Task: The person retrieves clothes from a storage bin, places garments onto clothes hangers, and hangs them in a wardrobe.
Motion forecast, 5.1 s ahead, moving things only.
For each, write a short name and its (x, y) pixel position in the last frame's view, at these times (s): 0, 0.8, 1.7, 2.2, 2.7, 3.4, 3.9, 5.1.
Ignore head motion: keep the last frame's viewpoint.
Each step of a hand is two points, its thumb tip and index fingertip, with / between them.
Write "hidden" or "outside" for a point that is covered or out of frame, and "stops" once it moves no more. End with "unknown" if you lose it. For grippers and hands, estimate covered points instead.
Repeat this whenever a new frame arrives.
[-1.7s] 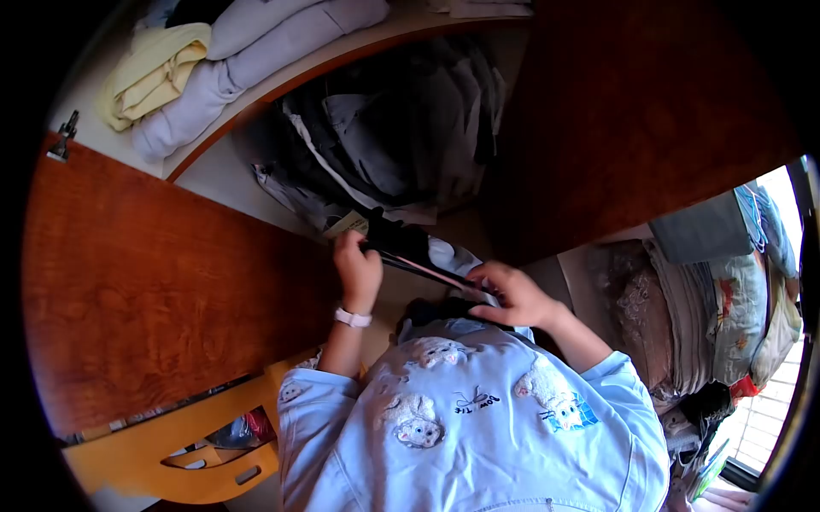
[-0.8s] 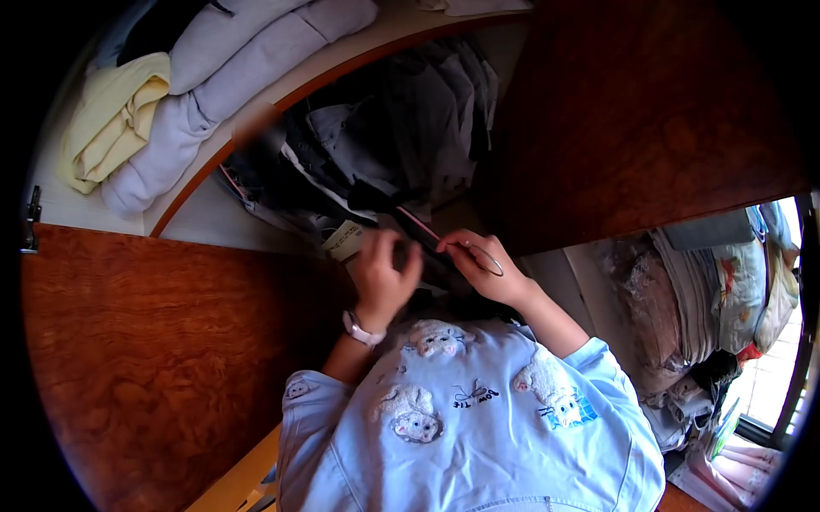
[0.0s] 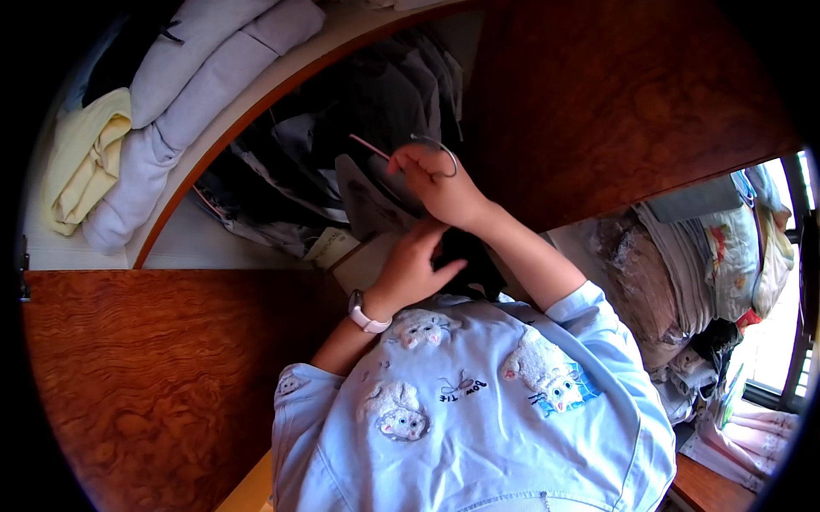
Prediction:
left hand: (460, 262)/(454, 229) (414, 246)/(401, 240) (360, 81)/(353, 73) (401, 86)/(401, 75) (741, 278)/(737, 271) (773, 158)/(759, 141) (758, 181)/(744, 170) (760, 239)/(758, 236)
right hand: (406, 164)/(397, 170) (370, 148)/(374, 140) (525, 330)/(522, 329) (478, 370)/(476, 369) (462, 428)/(458, 428) (542, 427)/(539, 427) (588, 385)/(585, 384) (562, 406)/(560, 406)

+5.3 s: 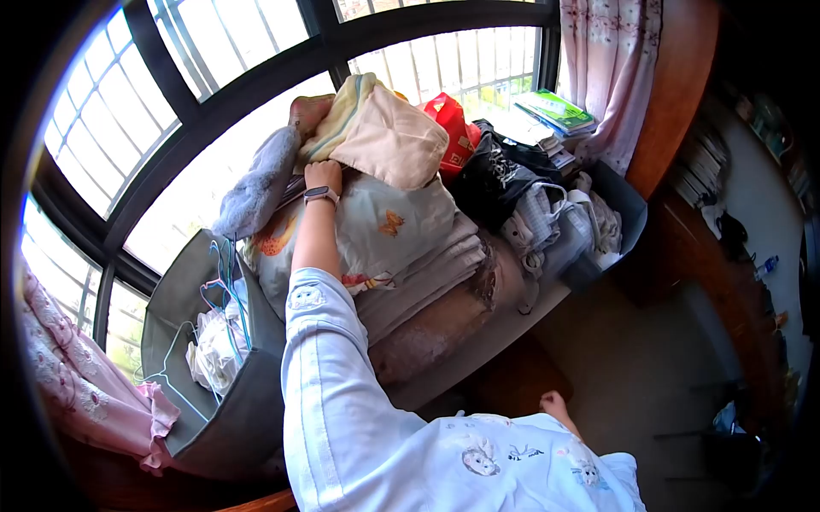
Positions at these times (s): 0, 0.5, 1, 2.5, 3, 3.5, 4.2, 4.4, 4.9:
bunch of pastel hangers: (292, 189) (350, 220) (333, 219) (336, 227) (320, 206) (320, 206) hidden hidden hidden
yellow and peach hooded towel: (378, 131) (396, 125) (402, 138) stops
pale pink plastic hanger: hidden hidden hidden (315, 160) (440, 313) (520, 399) (686, 342) (684, 335) (692, 301)
left hand: (331, 169)/(331, 170) (345, 233)/(349, 223) (326, 229)/(323, 201) (346, 245)/(337, 234) (363, 264)/(352, 242) (439, 348)/(460, 345) (685, 296)/(686, 299) (687, 295)/(686, 297) (610, 256)/(601, 251)
right hand: (540, 401)/(541, 398) (497, 251)/(494, 232) (391, 200)/(375, 180) (352, 170)/(381, 162) (533, 323)/(546, 307) (591, 406)/(596, 409) (684, 378)/(682, 383) (681, 377)/(679, 380) (706, 329)/(702, 323)

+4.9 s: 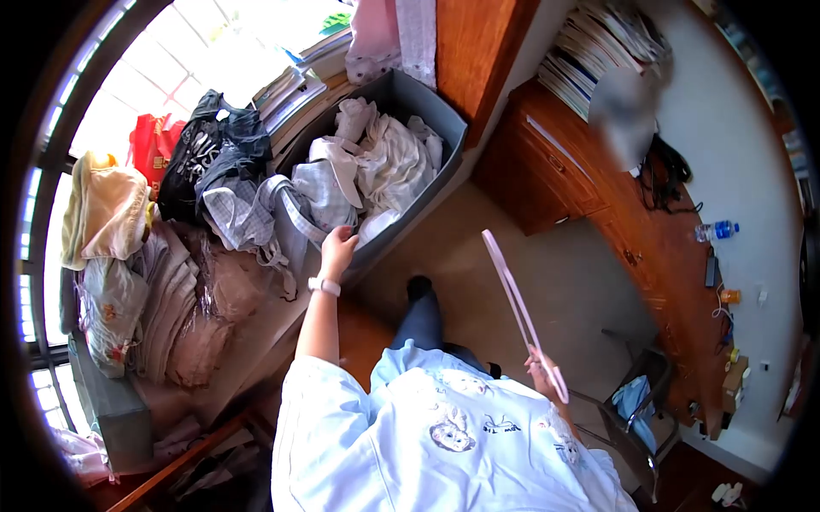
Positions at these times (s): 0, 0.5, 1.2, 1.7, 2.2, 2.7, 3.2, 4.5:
pale pink plastic hanger: (519, 307) (502, 221) (499, 155) (522, 165) (559, 202) (472, 106) (284, 184) outside
crumpled white garment: (395, 166) (400, 160) (296, 46) (404, 134) (419, 105) (419, 105) hidden hidden
light gray T-shirt: hidden hidden (396, 82) (386, 122) (382, 142) (339, 4) (224, 295) outside
left hand: (358, 237)/(350, 228) (391, 208)/(384, 183) (273, 67)/(266, 55) (425, 144)/(420, 139) (428, 142)/(422, 137) (293, 32)/(299, 25) (192, 397)/(159, 329) outside
right hand: (532, 364)/(530, 349) (512, 273)/(510, 258) (527, 184)/(521, 174) (539, 201)/(535, 193) (560, 246)/(555, 242) (512, 134)/(499, 121) (333, 276)/(314, 259) outside

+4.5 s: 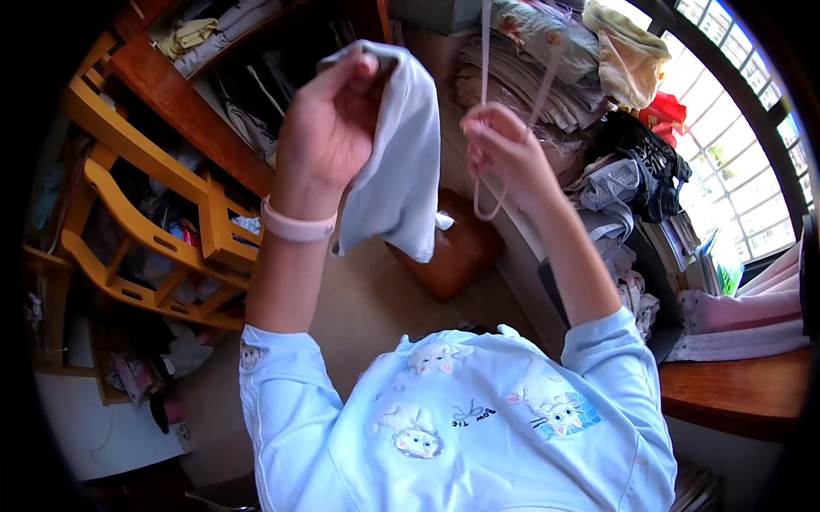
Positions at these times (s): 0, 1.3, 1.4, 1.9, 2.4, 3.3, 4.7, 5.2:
pale pink plastic hanger: (510, 90) (478, 133) (513, 108) (607, 144) (473, 283) (460, 281) (327, 163) (343, 191)
light gray T-shirt: (395, 154) (365, 268) (407, 288) (520, 297) (425, 251) (411, 241) (436, 225) (416, 234)
left hand: (344, 54)/(357, 52) (163, 129)/(157, 131) (269, 150)/(261, 136) (436, 270)/(441, 272) (384, 155)/(376, 162) (363, 166)/(361, 174) (342, 142)/(316, 183) (355, 167)/(331, 197)
right hand: (469, 124)/(465, 126) (493, 251)/(490, 250) (496, 259)/(496, 258) (578, 269)/(564, 267) (529, 371)/(533, 314) (500, 358)/(483, 321) (469, 168)/(477, 140) (449, 211)/(481, 213)

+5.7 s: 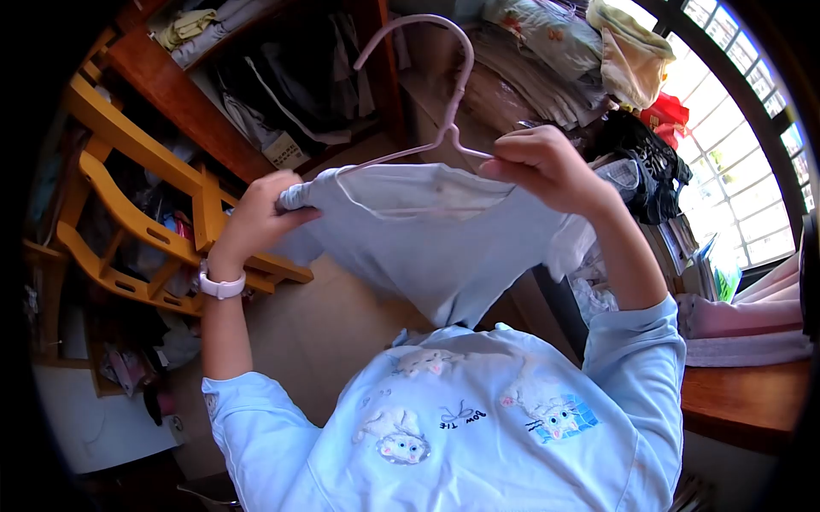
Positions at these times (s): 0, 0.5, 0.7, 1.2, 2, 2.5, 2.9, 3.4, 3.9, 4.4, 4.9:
pale pink plastic hanger: (442, 151) (447, 126) (421, 107) (383, 129) (442, 184) (386, 130) (361, 115) (231, 79) (274, 47) (294, 27) (310, 20)
light gray T-shirt: (429, 237) (435, 209) (427, 190) (423, 199) (450, 199) (405, 173) (385, 172) (267, 170) (277, 109) (313, 56) (316, 48)
black printed T-shirt on a pink hanger: (644, 164) (644, 164) (644, 164) (644, 164) (643, 173) (681, 173) (483, 88) (245, 106) (291, 48) (308, 30) (325, 21)
left hand: (323, 213)/(306, 200) (337, 187)/(323, 181) (311, 147)/(299, 157) (292, 145)/(261, 161) (414, 154)/(356, 147) (327, 103)/(309, 122) (300, 81)/(281, 73) (198, 90)/(192, 101) (245, 65)/(231, 52) (277, 139)/(276, 145) (271, 196)/(272, 201)
right hand: (488, 170)/(514, 168) (499, 131)/(507, 137) (529, 146)/(532, 73) (562, 180)/(545, 160) (666, 219)/(662, 220) (711, 189)/(709, 194) (529, 71)/(526, 67) (272, 90)/(283, 94) (299, 66)/(307, 68) (304, 38)/(311, 40) (313, 29)/(320, 31)

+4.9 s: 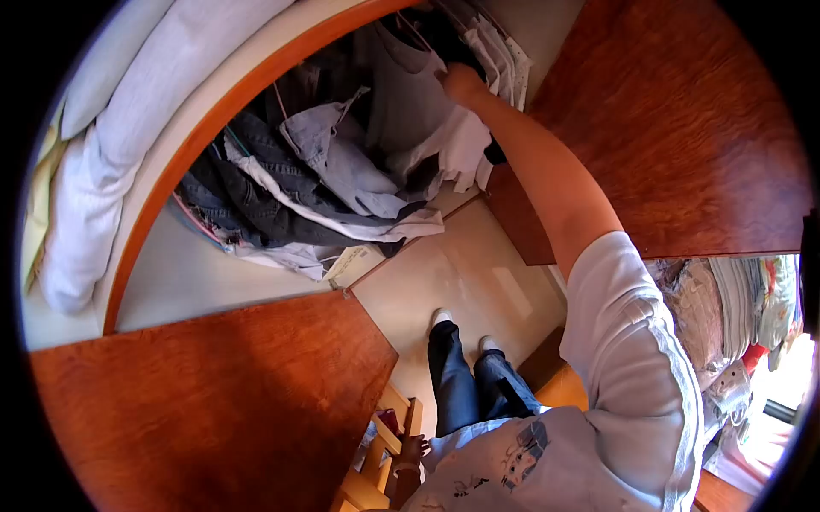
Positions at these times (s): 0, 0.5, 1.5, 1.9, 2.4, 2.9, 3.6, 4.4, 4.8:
bunch of pastel hangers: hidden hidden hidden hidden (790, 235) (790, 235) (798, 266) hidden hidden
pale pink plastic hanger: (416, 36) (438, 31) (409, 16) hidden hidden hidden hidden hidden hidden
light gray T-shirt: (423, 109) (434, 104) (428, 103) (448, 94) (448, 94) hidden hidden hidden hidden
black printed T-shirt on a pink hanger: (455, 45) (465, 43) (421, 25) (466, 70) (466, 70) hidden hidden hidden hidden
left hand: (423, 435)/(424, 438) (396, 394)/(399, 396) (406, 394)/(409, 397) (409, 363)/(410, 366) (711, 334)/(707, 326) unknown
right hand: (434, 69)/(446, 72) (444, 66)/(458, 75) (444, 61)/(445, 56) (514, 257)/(519, 229) (545, 459)/(547, 454) (551, 480)/(549, 477) (575, 456)/(572, 454) unknown

